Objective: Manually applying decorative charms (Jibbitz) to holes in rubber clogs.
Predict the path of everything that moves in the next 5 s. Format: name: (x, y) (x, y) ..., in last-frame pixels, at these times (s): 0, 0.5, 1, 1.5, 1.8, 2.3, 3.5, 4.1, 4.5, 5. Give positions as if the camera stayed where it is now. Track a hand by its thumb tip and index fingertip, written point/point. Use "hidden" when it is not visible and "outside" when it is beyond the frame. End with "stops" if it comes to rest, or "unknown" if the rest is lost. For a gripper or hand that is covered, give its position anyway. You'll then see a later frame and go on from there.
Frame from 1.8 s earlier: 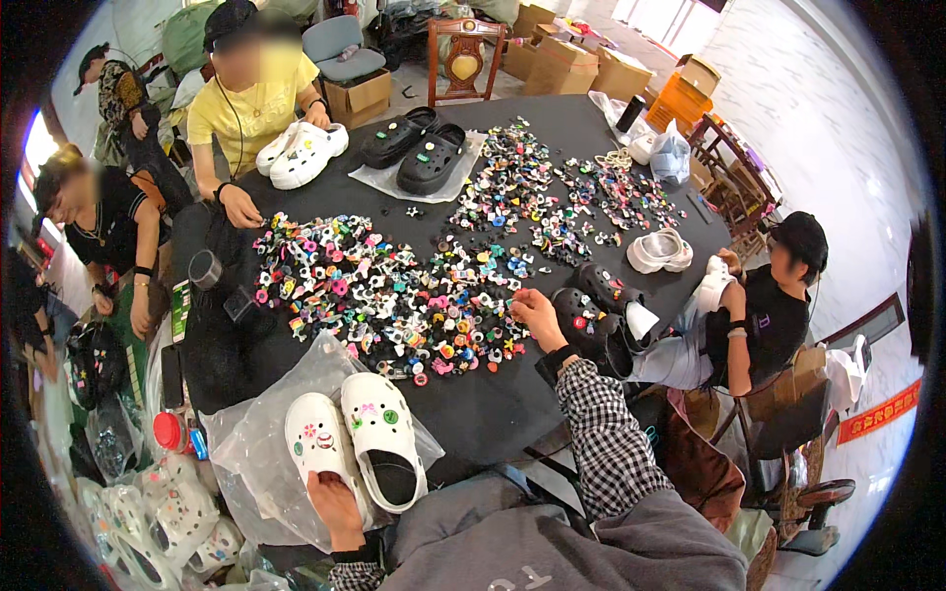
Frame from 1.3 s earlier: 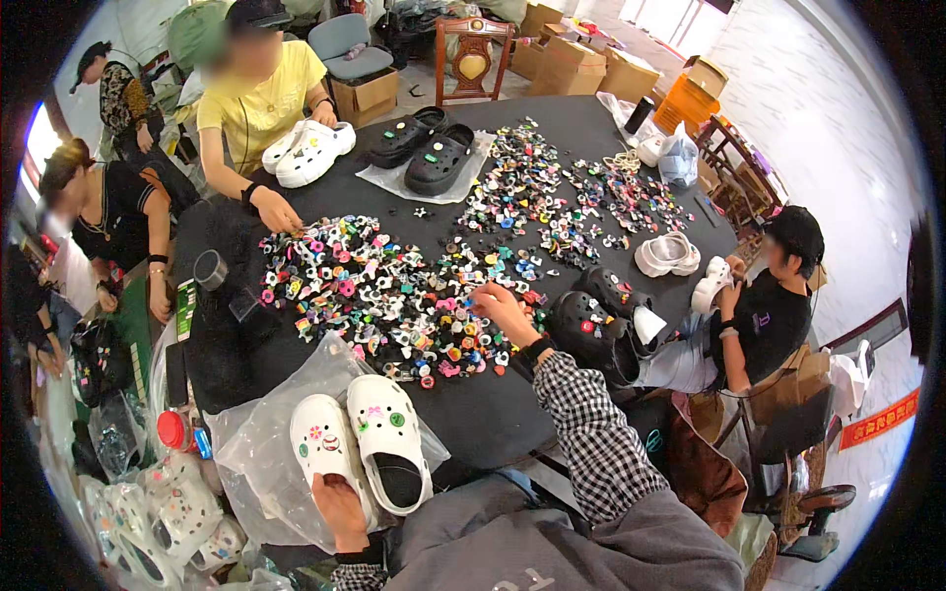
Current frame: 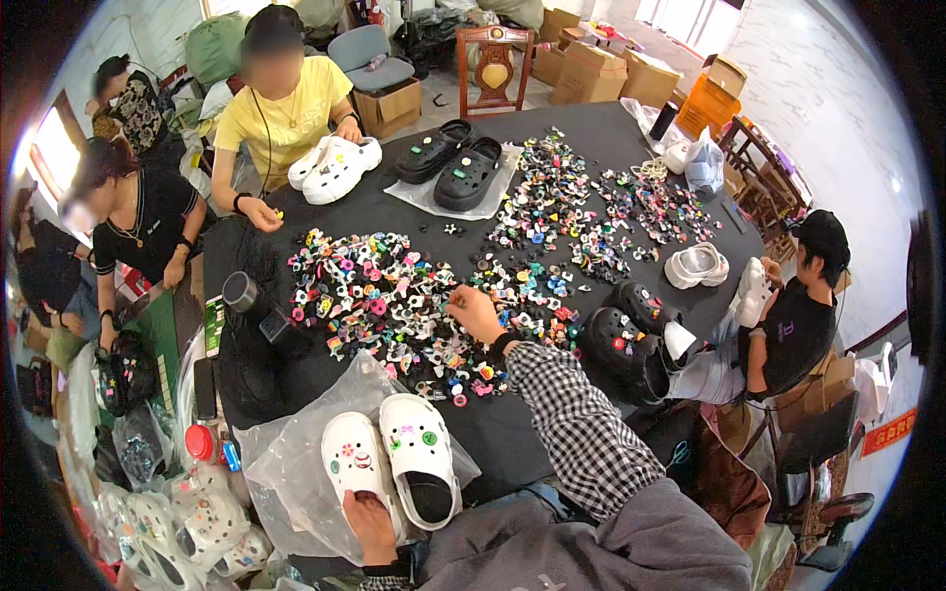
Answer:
right hand: (449, 307)/(456, 301) (541, 290)/(549, 292) (556, 296)/(556, 291) (538, 328)/(534, 329) (517, 332)/(514, 325) (514, 327)/(512, 322) (496, 320)/(492, 312) (489, 362)/(479, 356) (494, 363)/(488, 354) (502, 351)/(497, 352)

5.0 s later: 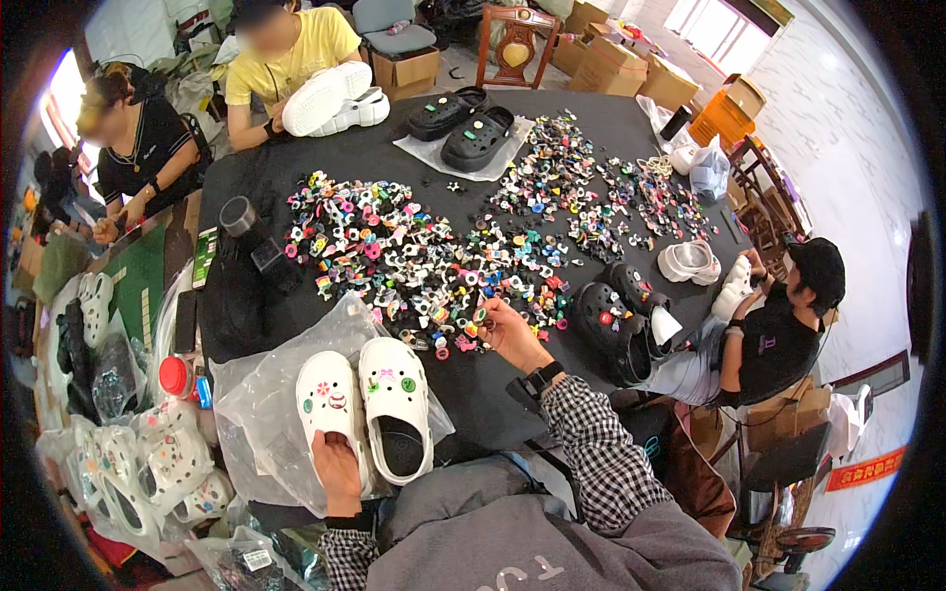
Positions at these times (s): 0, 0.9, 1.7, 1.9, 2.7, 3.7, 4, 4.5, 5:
small round green and white charm: (480, 315) (498, 315) (537, 342) (545, 347) (548, 327) (559, 334) (554, 334) hidden hidden
right hand: (491, 308)/(486, 309) (509, 307)/(500, 308) (544, 342)/(544, 337) (548, 346)/(549, 338) (547, 325)/(548, 322) (555, 336)/(561, 330) (554, 334)/(558, 328) (517, 324)/(518, 319) (490, 322)/(494, 317)

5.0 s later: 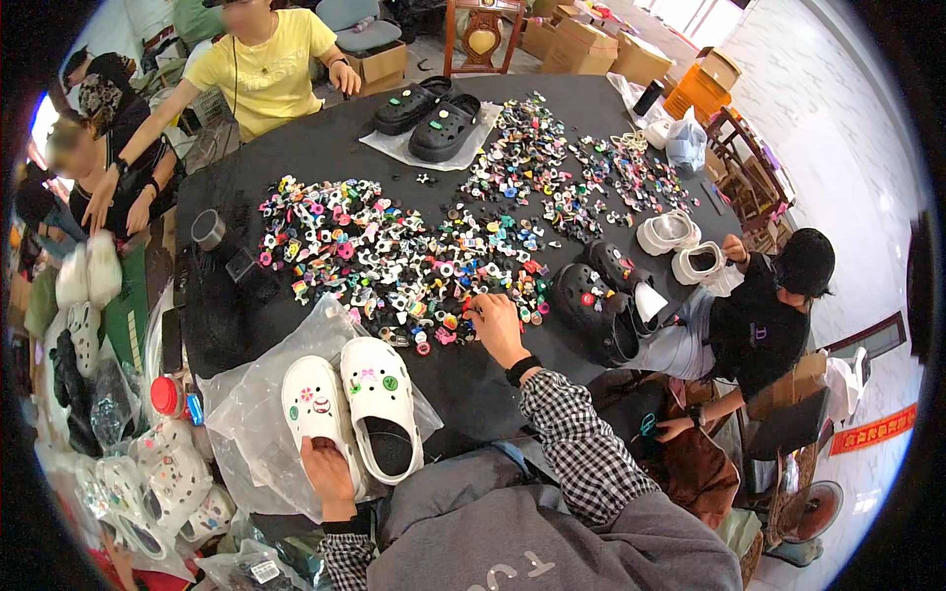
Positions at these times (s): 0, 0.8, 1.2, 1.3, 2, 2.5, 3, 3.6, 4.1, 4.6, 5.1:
right hand: (471, 312)/(475, 307) (500, 300)/(504, 296) (533, 303)/(534, 300) (535, 303)/(536, 300) (518, 301)/(523, 296) (506, 284)/(511, 277) (524, 255)/(529, 252) (528, 246)/(530, 240) (528, 247)/(528, 235) (495, 257)/(491, 244) (441, 308)/(444, 275)

